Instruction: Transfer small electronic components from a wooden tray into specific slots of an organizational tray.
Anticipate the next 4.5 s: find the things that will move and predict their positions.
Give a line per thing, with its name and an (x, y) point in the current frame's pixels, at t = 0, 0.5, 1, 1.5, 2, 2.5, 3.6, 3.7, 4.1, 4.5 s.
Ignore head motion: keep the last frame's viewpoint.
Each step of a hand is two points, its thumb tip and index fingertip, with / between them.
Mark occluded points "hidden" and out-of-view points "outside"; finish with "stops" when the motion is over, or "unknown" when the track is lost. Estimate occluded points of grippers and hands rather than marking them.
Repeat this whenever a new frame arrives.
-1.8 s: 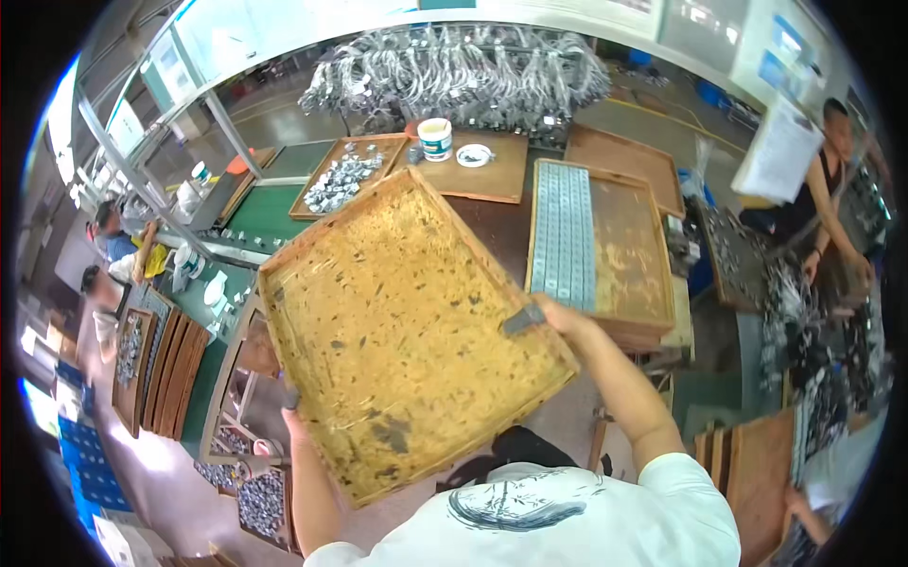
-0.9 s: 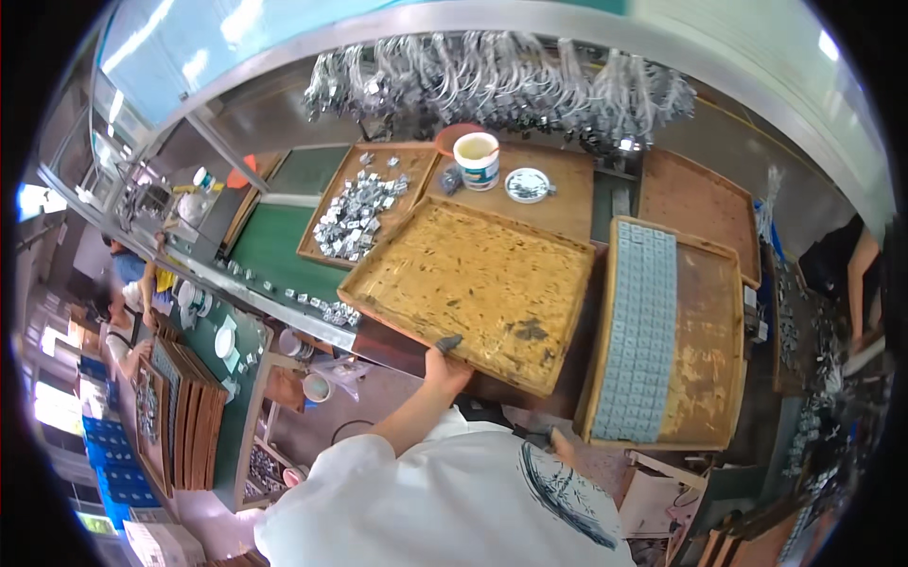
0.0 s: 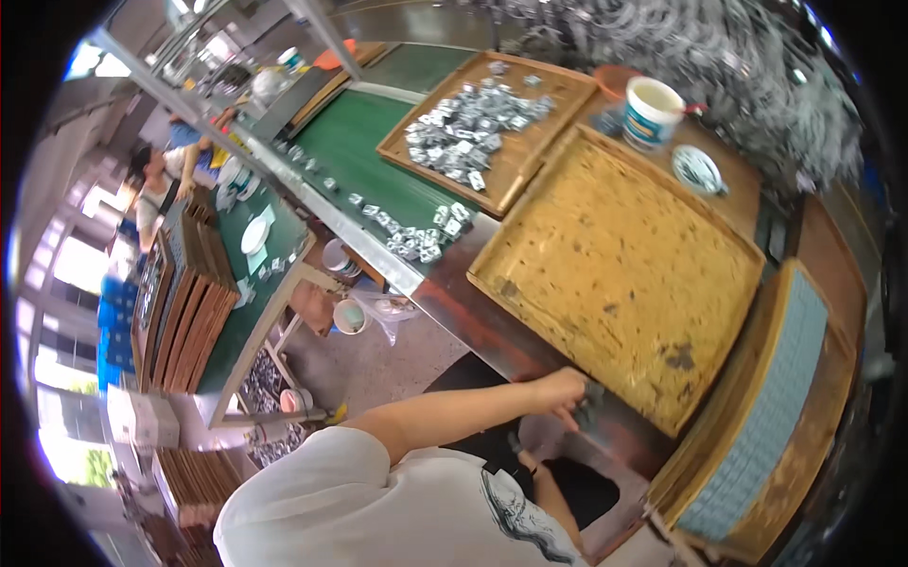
handful of small metal components: (428, 235) (428, 235) (428, 235) (428, 246) (469, 227) (643, 229) (622, 210) stops
large handful of small metal components: (491, 111) (491, 111) (491, 111) (491, 111) (491, 111) (491, 111) (491, 111) (491, 111) (508, 121) (496, 120)
left hand: (597, 383)/(598, 400) (599, 406)/(602, 418) (454, 294)/(438, 261) (430, 274)/(418, 235) (471, 247)/(468, 206) (514, 223)/(507, 186) (567, 185)/(563, 152) (548, 163)/(538, 130) (482, 107)/(472, 98) (491, 100)/(490, 97)
right hand: (510, 427)/(516, 416) (544, 416)/(552, 402) (568, 456)/(574, 443) (461, 264)/(451, 226) (500, 237)/(495, 208) (675, 235)/(685, 205) (644, 222)/(666, 201) (628, 206)/(651, 183) (536, 150)/(542, 117) (521, 138)/(525, 108)

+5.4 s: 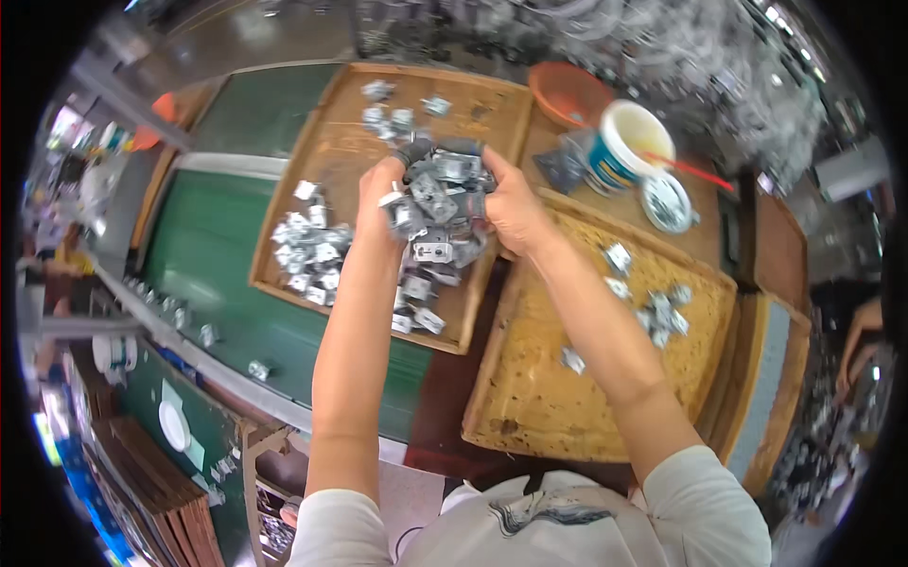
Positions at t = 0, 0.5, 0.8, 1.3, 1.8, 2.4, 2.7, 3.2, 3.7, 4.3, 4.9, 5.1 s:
large handful of small metal components: (440, 196) (660, 316) (625, 340) (625, 340) (625, 340) (625, 340) (625, 340) hidden hidden hidden hidden hidden
small handful of metal components: (397, 113) (397, 113) (397, 113) (420, 131) (407, 178) (627, 273) (633, 283) (633, 283) (633, 283) hidden hidden hidden
square metal component: hidden hidden hidden hidden (409, 122) (409, 122) (409, 122) (419, 137) (443, 286) hidden hidden hidden
left hand: (411, 148)/(426, 150) (624, 268)/(626, 243) (427, 137)/(406, 106) (389, 108)/(390, 95) (395, 158)/(402, 147) (589, 264)/(602, 242) (603, 222)/(611, 201) (416, 152)/(423, 131) (451, 315)/(457, 287) (498, 284)/(502, 255) (556, 321)/(561, 290) (563, 346)/(568, 316)
right hand: (453, 202)/(451, 151) (679, 314)/(680, 277) (609, 250)/(622, 205) (451, 141)/(454, 100) (417, 170)/(406, 159) (679, 300)/(676, 270) (632, 284)/(634, 256) (470, 247)/(456, 221) (467, 249)/(461, 234) (598, 317)/(618, 279) (594, 370)/(598, 354) (618, 344)/(614, 328)

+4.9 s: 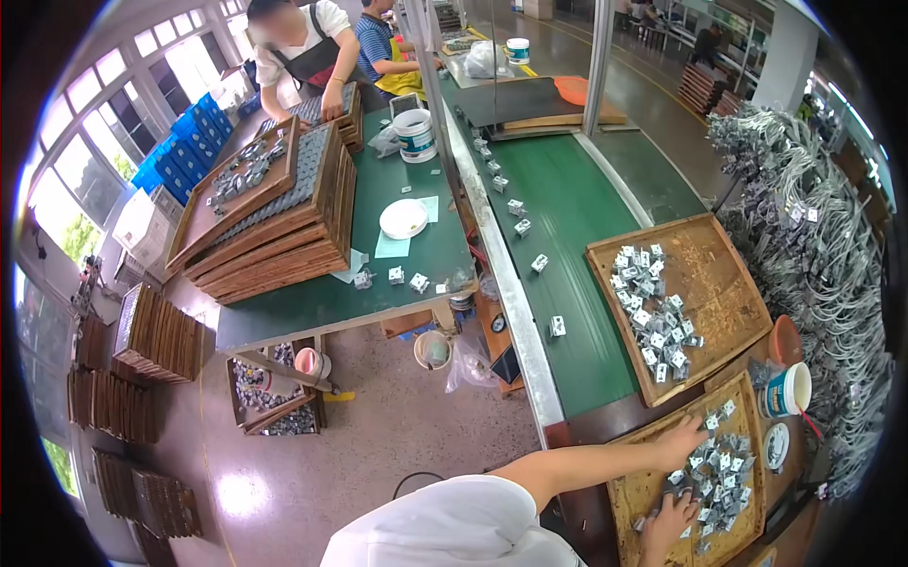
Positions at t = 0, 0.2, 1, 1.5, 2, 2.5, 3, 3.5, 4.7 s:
square metal component: hidden hidden hidden hidden hidden hidden (705, 549) (705, 549) (682, 556)
left hand: (679, 455)/(700, 439) (671, 470)/(694, 453) (625, 497)/(655, 484) (606, 483)/(631, 470) (595, 477)/(622, 464) (581, 497)/(609, 488) (604, 519)/(626, 524) (621, 519)/(641, 520) (674, 561)/(681, 552)
right hand: (659, 507)/(671, 500) (685, 505)/(695, 492) (662, 502)/(686, 486) (660, 492)/(677, 477) (653, 493)/(673, 475) (638, 524)/(657, 510) (654, 522)/(664, 510) (741, 544)/(753, 541) outside

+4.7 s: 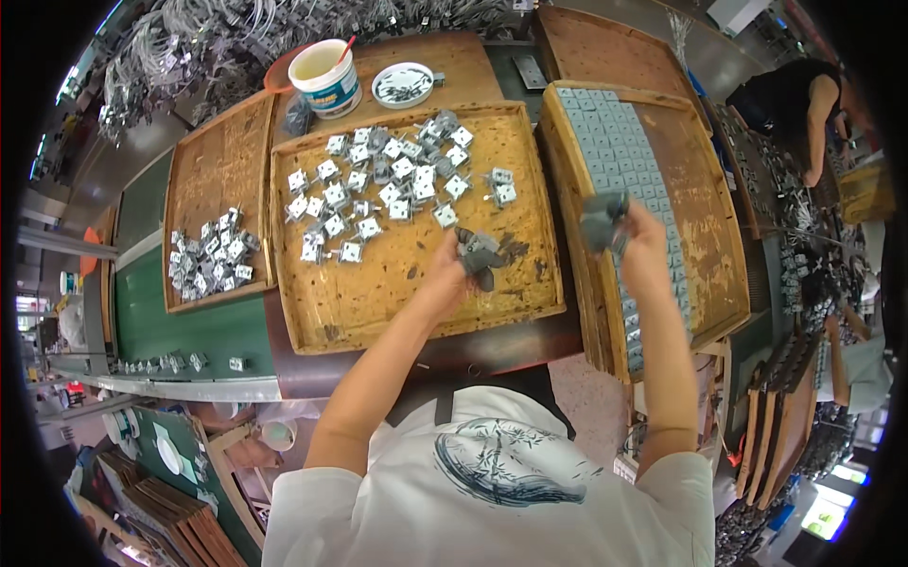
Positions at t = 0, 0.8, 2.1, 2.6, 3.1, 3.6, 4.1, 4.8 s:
square metal component: (477, 248) (422, 341) (463, 359) (547, 288) (553, 293) stops
square metal component: (501, 177) (501, 177) (501, 177) (501, 177) (501, 177) (487, 163) (488, 270) (522, 333)
grey square cover plate: (599, 227) (480, 334) (477, 354) hidden hidden hidden hidden hidden
grey square cover plate: hidden hidden hidden hidden (633, 110) (655, 98) (561, 278) (535, 334)
left hand: (484, 256)/(479, 243) (427, 348)/(428, 307) (473, 376)/(469, 322) (533, 304)/(539, 281) (520, 263)/(521, 224) (477, 173)/(485, 156) (485, 280)/(488, 253) (509, 347)/(524, 314)
right hand: (590, 223)/(590, 200) (476, 348)/(483, 323) (465, 375)/(474, 344) (681, 233)/(676, 222) (631, 108)/(639, 105) (659, 94)/(658, 88) (548, 294)/(552, 254) (535, 350)/(550, 334)

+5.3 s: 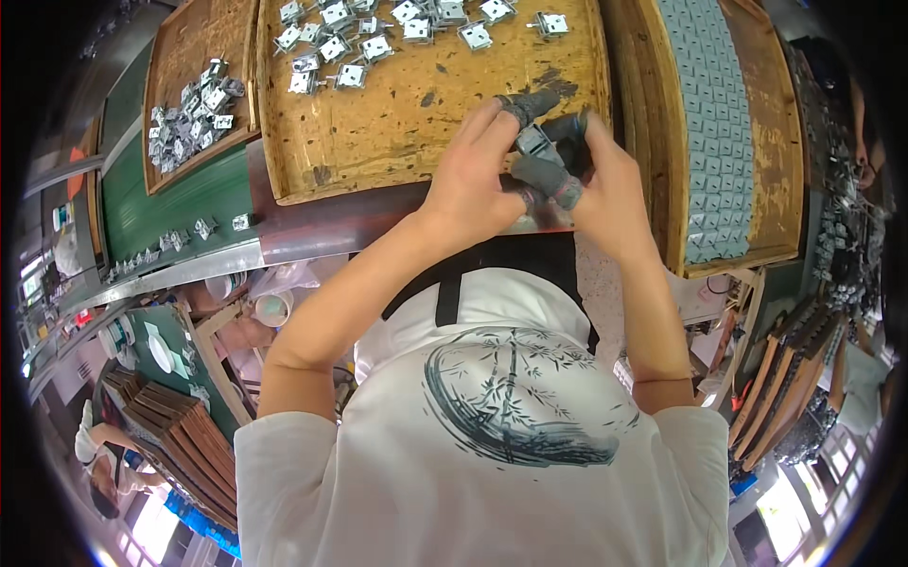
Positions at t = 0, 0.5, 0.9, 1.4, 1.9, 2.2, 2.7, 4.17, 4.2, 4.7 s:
square metal component: (535, 142) (549, 143) (573, 142) (585, 146) stops
left hand: (522, 180)/(535, 119) (528, 170)/(546, 123) (555, 156)/(564, 126) (466, 190)/(474, 148) (376, 282)/(366, 257) (358, 252)/(366, 212) (366, 262)/(360, 238) (413, 322)/(447, 286) (411, 323)/(444, 289) (406, 300)/(428, 280)
right hand: (541, 162)/(555, 149) (551, 174)/(563, 161) (647, 234)/(645, 223) (571, 273)/(576, 256) (546, 246)/(553, 230) (538, 222)/(539, 206) (532, 225)/(533, 207) (498, 323)/(494, 281) (497, 319)/(494, 280) (533, 293)/(533, 273)

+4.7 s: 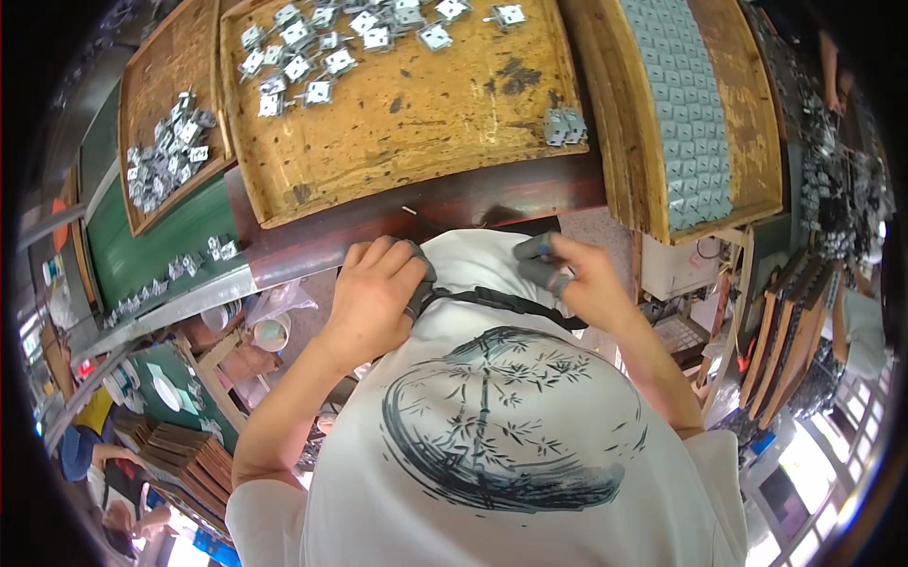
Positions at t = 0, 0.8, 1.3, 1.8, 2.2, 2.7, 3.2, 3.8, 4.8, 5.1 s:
left hand: (401, 303)/(420, 280) (512, 295)/(523, 279) (526, 306)/(528, 288) (516, 294)/(521, 294) (521, 302)/(528, 293) (541, 295)/(545, 292) (539, 301)/(555, 292) (528, 291)/(544, 276) (527, 272)/(535, 261) (523, 290)/(527, 268)
right hand: (526, 279)/(523, 259) (588, 344)/(592, 322) (597, 322)/(603, 315) (595, 317)/(596, 303) (592, 318)/(596, 300) (574, 338)/(580, 326) (572, 356)/(576, 347) (578, 340)/(587, 332) (556, 317)/(566, 298) (571, 311)/(579, 297)

